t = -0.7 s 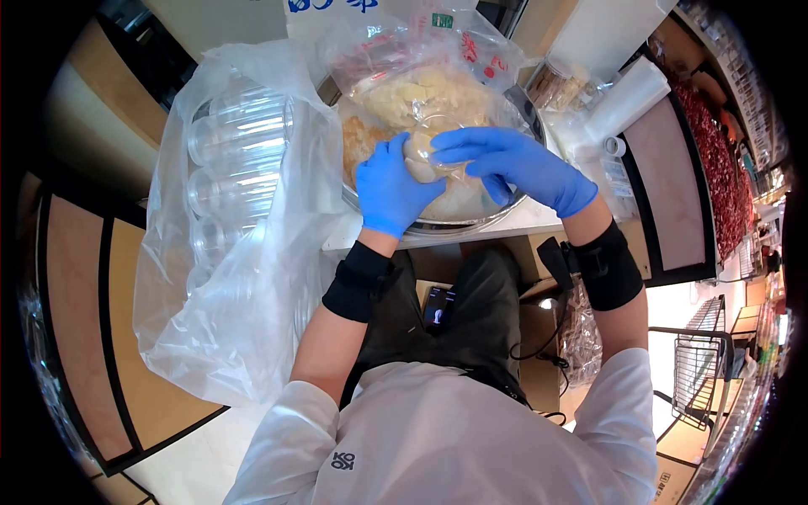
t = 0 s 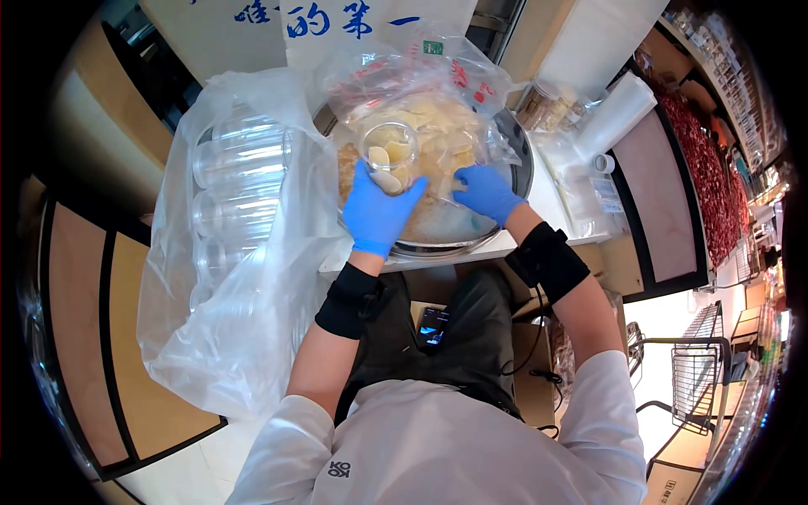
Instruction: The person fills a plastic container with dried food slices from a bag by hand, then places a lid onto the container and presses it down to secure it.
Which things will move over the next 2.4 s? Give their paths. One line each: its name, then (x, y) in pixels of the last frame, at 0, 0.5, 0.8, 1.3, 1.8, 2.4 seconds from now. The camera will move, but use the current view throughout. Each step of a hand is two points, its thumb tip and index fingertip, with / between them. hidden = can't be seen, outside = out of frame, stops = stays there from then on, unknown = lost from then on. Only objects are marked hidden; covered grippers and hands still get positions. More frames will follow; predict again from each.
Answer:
clear plastic jar: (389, 155) (419, 167) stops
pale yellow dried food slice: hidden (503, 152) (471, 153) (447, 164) stops
left hand: (427, 176)/(380, 159) (429, 195)/(390, 155) (430, 198)/(395, 157) stops
right hand: (457, 191)/(457, 178) (517, 150)/(515, 140) (487, 146)/(480, 140) (458, 166)/(457, 151) (460, 179)/(453, 159) (462, 168)/(454, 155)

